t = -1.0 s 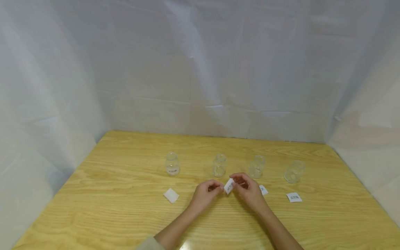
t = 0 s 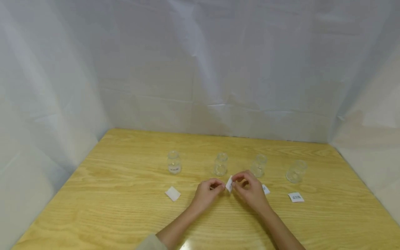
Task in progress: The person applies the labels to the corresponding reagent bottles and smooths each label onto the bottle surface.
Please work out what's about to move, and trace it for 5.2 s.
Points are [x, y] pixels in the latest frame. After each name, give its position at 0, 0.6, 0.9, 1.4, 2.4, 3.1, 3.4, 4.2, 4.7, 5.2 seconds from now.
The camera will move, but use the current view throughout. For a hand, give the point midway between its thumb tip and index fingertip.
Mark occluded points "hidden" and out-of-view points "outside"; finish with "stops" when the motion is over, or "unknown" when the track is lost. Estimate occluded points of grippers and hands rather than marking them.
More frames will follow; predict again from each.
blank label backing paper: hidden hidden hidden hidden [225, 184] [223, 184] [221, 185] [221, 194] [223, 197] [223, 197]
left hand: [219, 184] [219, 183] [220, 184] [220, 185] [217, 184] [212, 184] [209, 186] [209, 191] [208, 191] [217, 186]

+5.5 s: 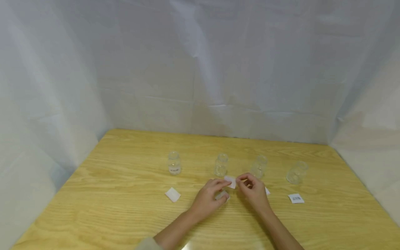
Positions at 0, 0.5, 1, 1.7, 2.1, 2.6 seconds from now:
white label with handwriting: [231, 182] [229, 183] [227, 183] [227, 184] [226, 183] [223, 175]
left hand: [223, 187] [223, 186] [219, 182] [217, 181] [215, 179] [213, 171]
right hand: [231, 179] [226, 182] [226, 180] [227, 181] [226, 180] [223, 174]

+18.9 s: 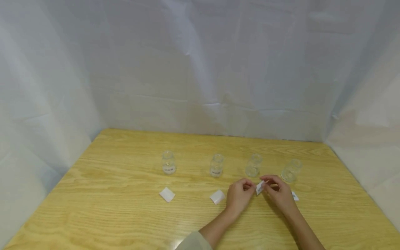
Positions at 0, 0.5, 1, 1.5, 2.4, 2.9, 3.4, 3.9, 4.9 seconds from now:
white label with handwriting: [260, 187] [258, 185] [256, 185] [257, 185] [258, 185] [259, 185] [262, 182] [264, 181] [269, 179]
left hand: [249, 184] [248, 183] [249, 182] [249, 182] [249, 183] [247, 182] [245, 180] [242, 179] [241, 178]
right hand: [255, 178] [253, 181] [251, 182] [251, 182] [253, 183] [256, 182] [260, 180] [263, 179] [269, 178]

